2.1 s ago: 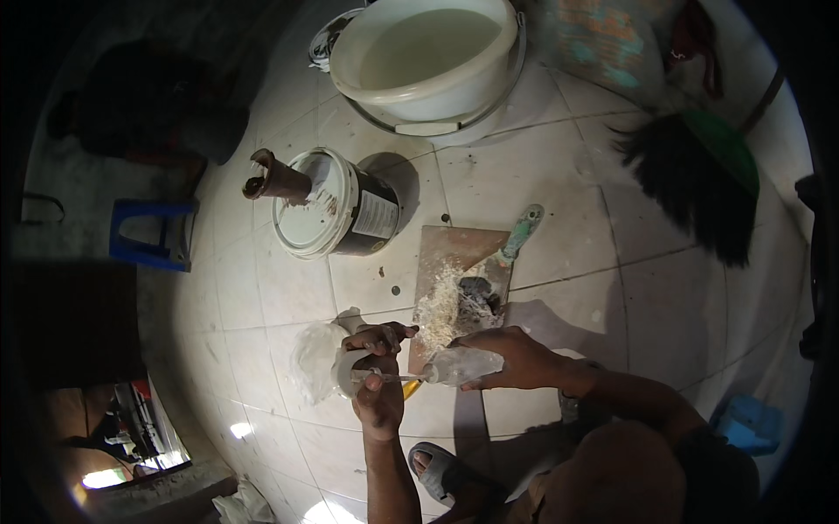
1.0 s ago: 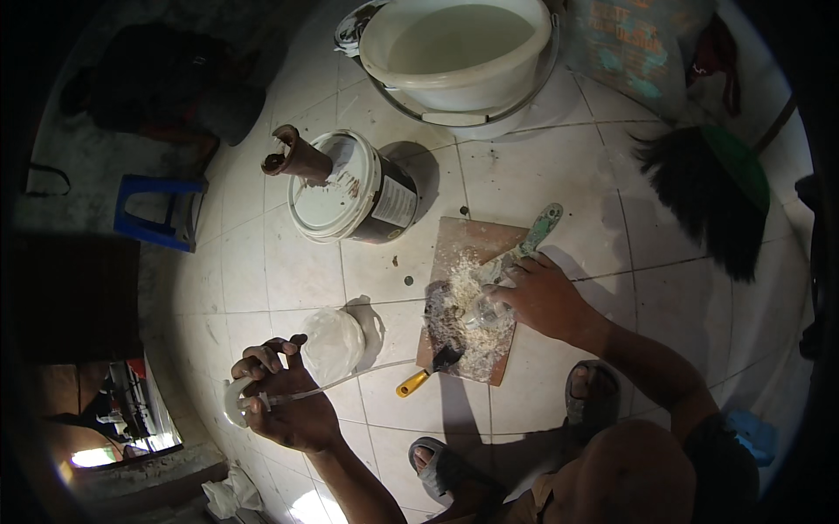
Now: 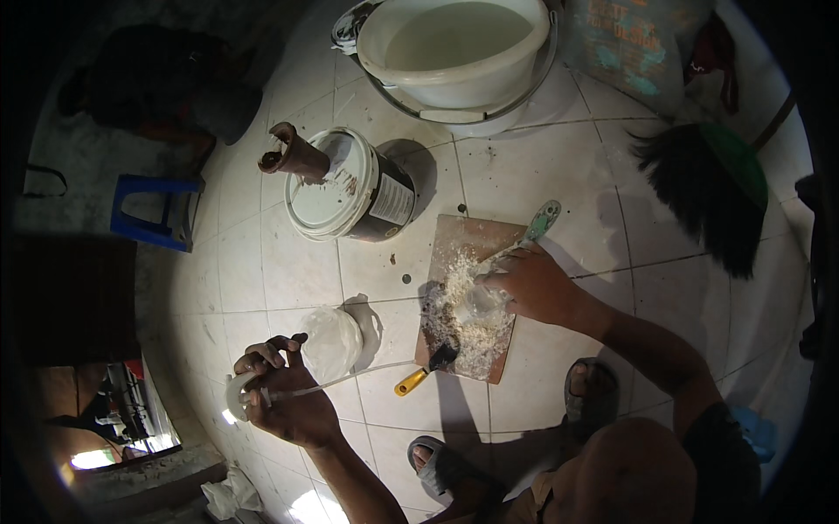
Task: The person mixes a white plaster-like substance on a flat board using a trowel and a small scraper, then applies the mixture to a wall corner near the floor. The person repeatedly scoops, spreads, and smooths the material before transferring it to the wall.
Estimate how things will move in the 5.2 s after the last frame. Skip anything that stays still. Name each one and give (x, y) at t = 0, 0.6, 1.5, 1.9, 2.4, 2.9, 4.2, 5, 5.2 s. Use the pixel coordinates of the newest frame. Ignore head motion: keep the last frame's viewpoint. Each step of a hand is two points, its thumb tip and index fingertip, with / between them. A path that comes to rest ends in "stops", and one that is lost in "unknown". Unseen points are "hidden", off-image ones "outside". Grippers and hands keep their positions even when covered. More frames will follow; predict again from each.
clear plastic spray bottle: (482, 304) (496, 320) (531, 299) (526, 302) (524, 310) (522, 319) (605, 285) (638, 241) (638, 241)
white spray trigger head with tube: (243, 396) (254, 367) (215, 373) (328, 365) (415, 336) (546, 261) (642, 289) (671, 232) (671, 232)
left hand: (253, 394)/(260, 366) (266, 355)/(286, 330) (245, 359)/(259, 312) (328, 367)/(340, 302) (373, 366)/(379, 306) (470, 319)/(493, 284) (502, 346)/(472, 255) (421, 393)/(407, 381) (419, 398)/(407, 385)
right hand: (503, 304)/(481, 280) (493, 347)/(482, 296) (521, 332)/(512, 273) (518, 335)/(509, 276) (518, 339)/(505, 279) (504, 364)/(484, 287) (567, 309)/(577, 271) (629, 284)/(654, 265) (563, 282)/(572, 271)

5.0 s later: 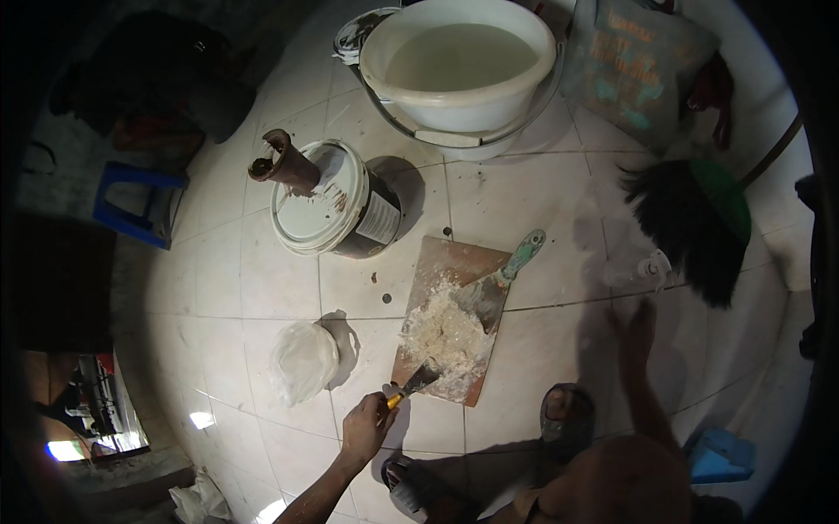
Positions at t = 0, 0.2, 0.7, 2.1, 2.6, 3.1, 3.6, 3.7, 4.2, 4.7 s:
small yellow-handled scraper: (402, 392) (402, 398) (406, 401) (403, 392) (398, 388) (396, 396) (379, 375) (380, 373) (389, 375) (398, 374)
wide green-handled trowel: (505, 275) (505, 275) (503, 273) (499, 279) (451, 290) (409, 293) (463, 279) (503, 291) (509, 324) (493, 316)
left hand: (396, 412)/(383, 400) (396, 417)/(383, 404) (404, 413)/(389, 410) (391, 395)/(387, 396) (380, 391)/(380, 390) (377, 399)/(377, 398) (363, 377)/(362, 375) (365, 373)/(364, 373) (371, 375)/(370, 373) (385, 373)/(385, 374)
right hand: (608, 312)/(634, 295) (544, 309)/(552, 299) (522, 239)/(543, 245) (510, 250)/(530, 239) (436, 259)/(452, 232) (381, 285)/(383, 247) (447, 258)/(466, 227) (497, 269)/(518, 243) (512, 306)/(538, 299) (472, 317)/(494, 302)

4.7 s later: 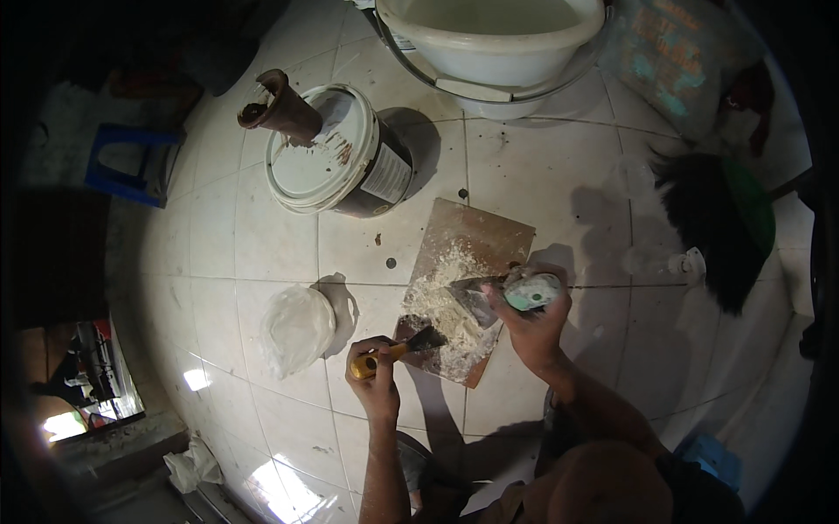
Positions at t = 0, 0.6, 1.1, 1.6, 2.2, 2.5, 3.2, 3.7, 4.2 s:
small yellow-handled scraper: (399, 350) (398, 357) (398, 358) (400, 358) (361, 357) (384, 371) (370, 357) (393, 378) (393, 374)
wide green-handled trowel: (509, 295) (480, 253) (449, 251) (477, 277) (468, 322) (493, 273) (470, 261) (378, 276) (428, 274)
left hand: (385, 348)/(384, 349) (384, 349)/(383, 354) (384, 352)/(385, 356) (382, 350)/(384, 356) (338, 352)/(343, 357) (364, 364)/(367, 368) (348, 349)/(351, 354) (370, 377)/(372, 381) (371, 372)/(372, 376)
right hand: (486, 294)/(512, 279) (466, 239)/(483, 214) (433, 242)/(451, 212) (450, 294)/(467, 268) (444, 334)/(459, 319) (469, 271)/(493, 254) (448, 258)/(466, 230) (361, 292)/(351, 256) (414, 288)/(419, 254)

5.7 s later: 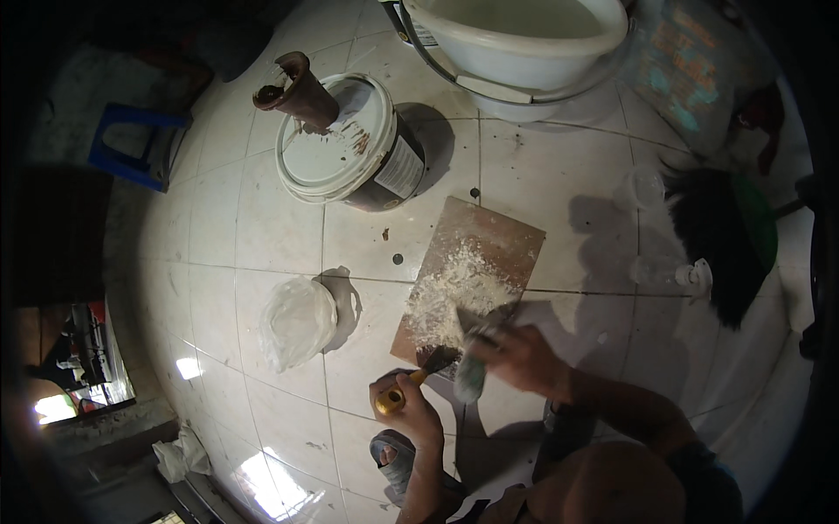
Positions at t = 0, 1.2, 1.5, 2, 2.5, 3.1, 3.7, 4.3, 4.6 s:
small yellow-handled scraper: (418, 376) (414, 359) (381, 371) (404, 363) (393, 367) (405, 360) (395, 362) (387, 370) (382, 371)
wide green-handled trowel: (475, 351) (481, 323) (478, 307) (506, 280) (478, 324) (512, 259) (489, 329) (492, 300) (475, 311)
left hand: (402, 376)/(402, 382) (392, 359)/(393, 363) (358, 368)/(360, 372) (381, 361)/(383, 367) (371, 363)/(373, 367) (379, 357)/(381, 361) (375, 360)/(374, 362) (362, 368)/(363, 370) (354, 373)/(358, 372)
right hand: (478, 358)/(467, 345) (471, 340)/(473, 318) (463, 329)/(477, 308) (491, 298)/(501, 276) (469, 344)/(475, 324) (504, 272)/(511, 254) (484, 338)/(479, 317) (483, 320)/(486, 300) (469, 332)/(470, 313)

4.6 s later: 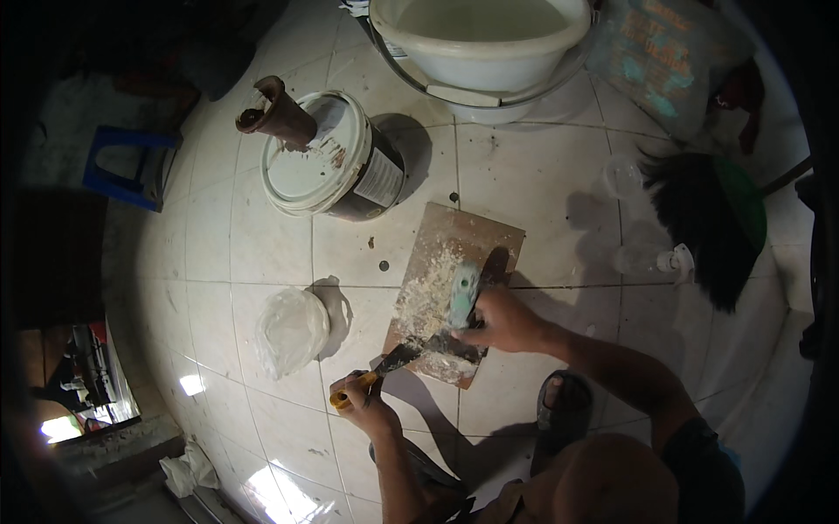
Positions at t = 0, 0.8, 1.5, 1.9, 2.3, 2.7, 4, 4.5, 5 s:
small yellow-handled scraper: (375, 375) (385, 377) (385, 375) (380, 375) (359, 380) (377, 386) (379, 380) (381, 382) (380, 375)
wide green-handled trowel: (460, 312) (524, 300) (509, 350) (500, 358) (451, 374) (471, 201) (403, 276) (389, 296) (465, 375)
left hand: (348, 377)/(352, 377) (355, 378)/(358, 378) (355, 378)/(362, 378) (351, 377)/(355, 378) (329, 384)/(335, 384) (350, 386)/(355, 390) (353, 378)/(355, 380) (355, 381)/(359, 383) (356, 374)/(358, 376)
right hand: (455, 332)/(455, 314) (508, 304)/(525, 288) (488, 349)/(510, 344) (483, 358)/(502, 351) (460, 388)/(455, 367) (458, 218)/(468, 198) (399, 290)/(401, 266) (397, 311)/(388, 290) (475, 375)/(462, 373)

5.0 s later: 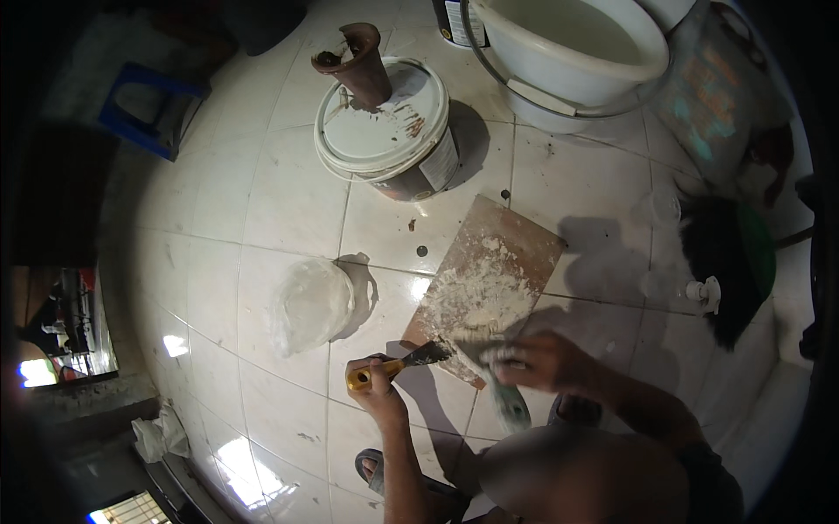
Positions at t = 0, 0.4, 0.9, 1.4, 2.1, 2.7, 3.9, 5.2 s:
small yellow-handled scraper: (399, 364) (400, 365) (425, 365) (382, 361) (401, 365) (397, 352) (383, 370) (408, 362)
wide green-handled trowel: (496, 375) (500, 269) (532, 244) (466, 360) (530, 264) (513, 285) (481, 338) (475, 383)
left hand: (373, 360)/(374, 363) (374, 360)/(377, 364) (398, 359)/(400, 364) (359, 357)/(361, 361) (372, 360)/(375, 361) (375, 353)/(366, 349) (358, 370)/(358, 368) (394, 356)/(394, 361)
right hand: (505, 375)/(494, 372) (488, 293)/(496, 276) (523, 253)/(537, 235) (473, 366)/(462, 355) (513, 280)/(522, 261) (500, 299)/(511, 285) (473, 356)/(478, 333) (476, 384)/(472, 368)

